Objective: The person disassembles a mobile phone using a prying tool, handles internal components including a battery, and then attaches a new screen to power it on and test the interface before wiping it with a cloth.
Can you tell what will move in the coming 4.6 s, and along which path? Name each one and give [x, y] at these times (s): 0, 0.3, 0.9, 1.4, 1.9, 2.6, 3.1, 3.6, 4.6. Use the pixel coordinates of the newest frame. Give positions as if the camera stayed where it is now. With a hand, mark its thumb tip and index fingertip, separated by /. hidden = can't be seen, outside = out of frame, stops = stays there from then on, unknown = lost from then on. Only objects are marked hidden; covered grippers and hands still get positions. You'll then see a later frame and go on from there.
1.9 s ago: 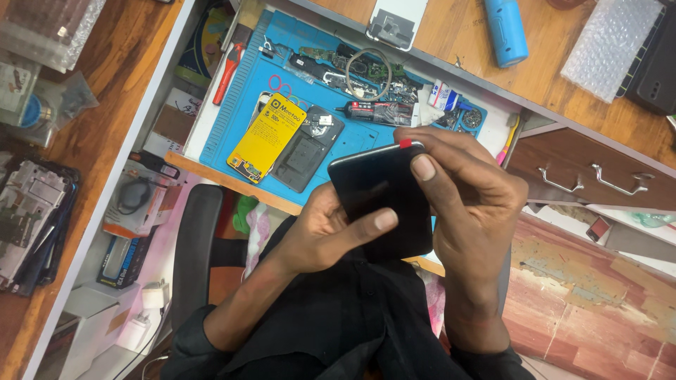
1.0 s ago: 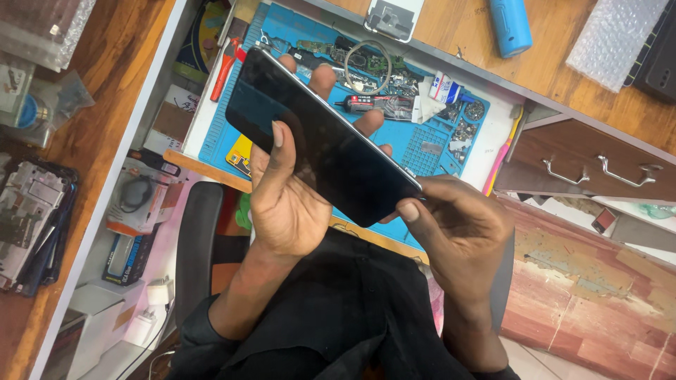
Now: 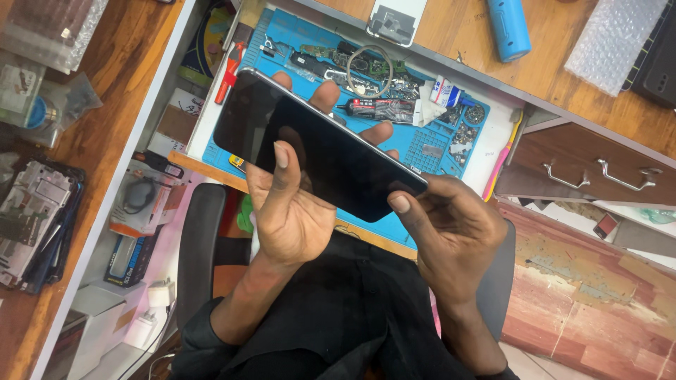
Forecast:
black smartphone with open back: [317, 147] [313, 160] [294, 168] [289, 223] [290, 241] [286, 221] [290, 220] [293, 219] [301, 192]
left hand: [281, 153]/[282, 86] [315, 175]/[283, 83] [295, 196]/[238, 66] [291, 242]/[272, 127] [326, 280]/[213, 189] [301, 246]/[217, 130] [310, 239]/[244, 130] [312, 245]/[259, 151] [321, 227]/[287, 122]
right hand: [397, 197]/[409, 179] [392, 193]/[400, 192] [376, 242]/[409, 154] [380, 231]/[379, 180] [381, 235]/[374, 197] [382, 234]/[370, 191] [378, 224]/[382, 178] [370, 225]/[376, 186] [374, 224]/[378, 187]

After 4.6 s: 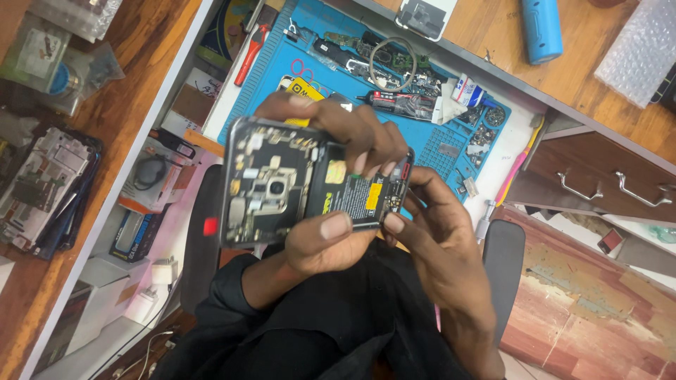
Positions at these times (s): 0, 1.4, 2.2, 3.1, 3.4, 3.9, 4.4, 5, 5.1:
black smartphone with open back: [317, 182] [379, 195] [337, 138] [333, 145] [354, 155] [369, 162] [376, 183] [390, 179] [389, 179]
left hand: [343, 218]/[312, 108] [321, 195]/[443, 85] [274, 96]/[345, 24] [288, 122]/[348, 34] [278, 138]/[371, 51] [340, 131]/[380, 63] [406, 260]/[390, 85] [421, 255]/[440, 158] [419, 254]/[449, 164]
right hand: [387, 219]/[391, 181] [404, 180]/[411, 152] [389, 234]/[380, 194] [382, 224]/[437, 153] [360, 216]/[389, 148] [371, 212]/[398, 161] [393, 207]/[402, 173] [423, 212]/[422, 192] [422, 208]/[425, 188]

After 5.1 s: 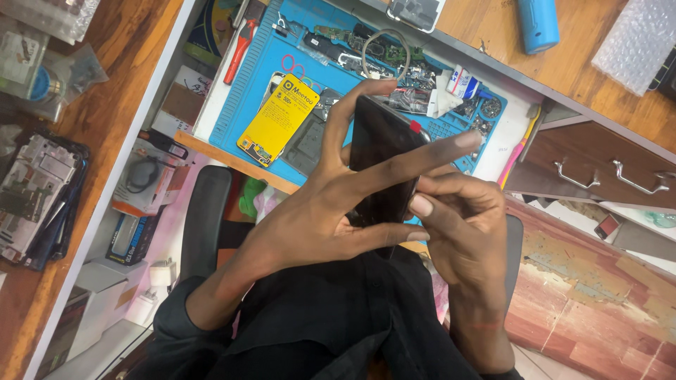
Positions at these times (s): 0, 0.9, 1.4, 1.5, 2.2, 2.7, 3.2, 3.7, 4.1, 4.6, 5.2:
black smartphone with open back: [387, 174] [390, 169] [391, 169] [390, 169] [391, 171] [388, 170] [391, 171] [396, 171] [397, 169] [392, 165] [394, 161]
left hand: [417, 252]/[448, 159] [414, 231]/[449, 186] [420, 233]/[448, 196] [422, 236]/[448, 195] [419, 240]/[450, 188] [411, 239]/[458, 180] [414, 242]/[461, 183] [419, 239]/[457, 181] [421, 236]/[457, 176] [419, 228]/[455, 161] [419, 183]/[372, 53]
right hand: [421, 203]/[424, 183] [416, 206]/[417, 193] [419, 210]/[422, 202] [418, 210]/[421, 197] [418, 212]/[420, 197] [416, 209]/[417, 194] [418, 209]/[419, 192] [424, 210]/[427, 193] [425, 206]/[425, 190] [422, 197]/[423, 180] [419, 148]/[411, 135]

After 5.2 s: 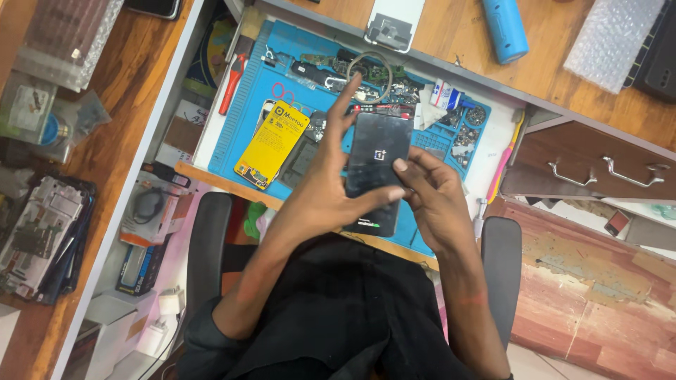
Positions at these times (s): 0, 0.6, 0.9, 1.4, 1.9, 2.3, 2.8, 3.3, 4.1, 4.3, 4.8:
black smartphone with open back: [377, 174] [382, 172] [380, 178] [378, 181] [379, 182] [375, 175] [375, 173] [373, 177] [369, 178] [373, 187] [371, 190]
left hand: [400, 194]/[345, 78] [394, 204]/[391, 140] [389, 201]/[390, 138] [389, 201]/[390, 140] [389, 204]/[386, 146] [388, 201]/[380, 134] [384, 202]/[378, 128] [388, 206]/[384, 138] [324, 150]/[383, 138] [319, 151]/[386, 141] [317, 156]/[381, 147]
right hand: [401, 160]/[394, 148] [409, 162]/[400, 142] [428, 120]/[415, 108] [416, 130]/[412, 116] [404, 150]/[412, 142] [401, 219]/[408, 226] [404, 254]/[422, 270] [516, 226]/[544, 183] [419, 264]/[383, 211] [402, 270]/[373, 209] [406, 217]/[387, 177]

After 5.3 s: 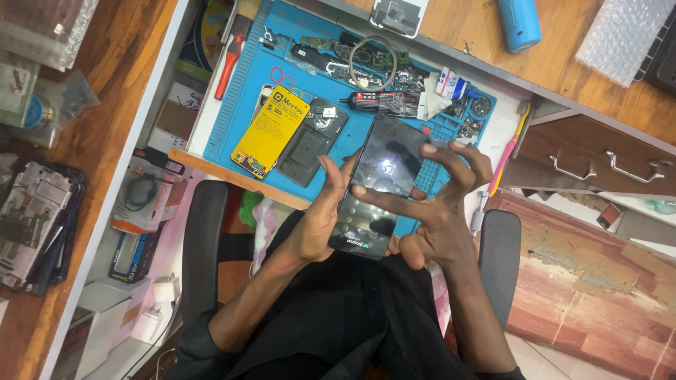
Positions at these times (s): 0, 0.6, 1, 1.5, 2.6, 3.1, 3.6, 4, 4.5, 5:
black smartphone with open back: [378, 188] [376, 189] [373, 187] [372, 193] [371, 198] [374, 200] [377, 200] [375, 195] [370, 190] [362, 184]
left hand: [315, 161]/[383, 145] [313, 165]/[377, 143] [323, 172]/[371, 145] [325, 173]/[378, 151] [335, 183]/[379, 152] [325, 182]/[380, 154] [327, 177]/[382, 159] [318, 171]/[385, 153] [327, 175]/[365, 142] [302, 159]/[379, 140]
right hand: [377, 255]/[367, 192] [444, 235]/[384, 152] [423, 238]/[387, 176] [481, 218]/[410, 140] [459, 220]/[406, 137] [462, 219]/[418, 143] [447, 174]/[412, 112] [403, 168]/[419, 104] [417, 139]/[396, 127] [451, 129]/[425, 106]

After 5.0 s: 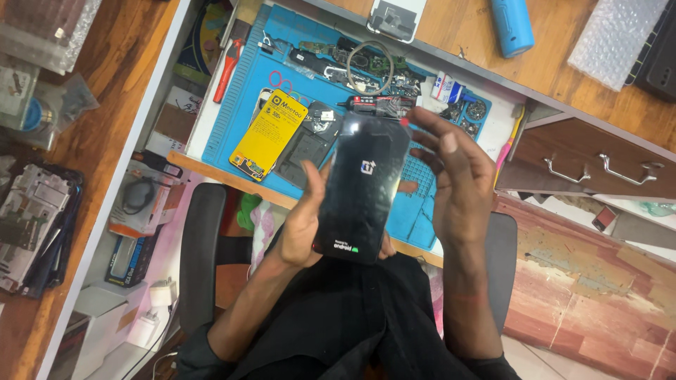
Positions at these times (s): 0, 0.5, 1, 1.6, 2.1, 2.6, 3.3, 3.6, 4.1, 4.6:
black smartphone with open back: [361, 188] [350, 161] [355, 164] [349, 162] [368, 166] [346, 153] [343, 146] [343, 149] [362, 149] [344, 146]
left hand: [301, 163]/[378, 144] [299, 140]/[364, 121] [307, 142]/[376, 128] [301, 137]/[366, 123] [324, 141]/[372, 128] [299, 132]/[356, 111] [295, 128]/[351, 106] [297, 129]/[357, 106] [320, 129]/[366, 125] [297, 122]/[355, 100]
right hand: [448, 134]/[422, 111] [360, 172]/[419, 93] [365, 230]/[420, 117] [343, 213]/[407, 117] [359, 138]/[407, 95] [356, 184]/[366, 182] [372, 167]/[385, 173] [368, 197]/[385, 199] [357, 131]/[377, 135] [347, 196]/[359, 201]

